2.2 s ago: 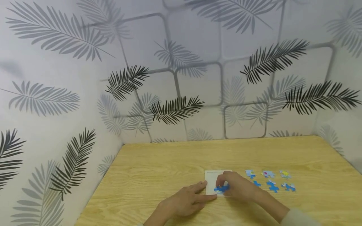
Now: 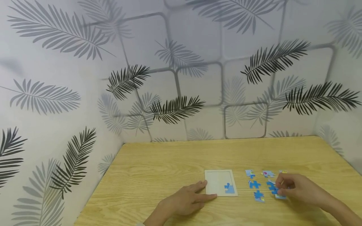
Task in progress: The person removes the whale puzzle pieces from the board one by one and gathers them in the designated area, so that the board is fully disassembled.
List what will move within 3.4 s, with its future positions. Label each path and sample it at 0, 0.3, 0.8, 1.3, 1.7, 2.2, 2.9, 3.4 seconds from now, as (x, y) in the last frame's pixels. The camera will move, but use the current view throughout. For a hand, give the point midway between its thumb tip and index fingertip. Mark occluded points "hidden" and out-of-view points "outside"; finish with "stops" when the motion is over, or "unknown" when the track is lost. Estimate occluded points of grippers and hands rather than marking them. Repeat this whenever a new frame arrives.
light blue puzzle corner piece: (229, 188) (229, 188) (229, 188) (229, 188) (229, 188) (229, 187) (258, 185) (293, 199)
right hand: (270, 185) (270, 190) (265, 188) (235, 181) (225, 183) (224, 183) (251, 174) (283, 186)

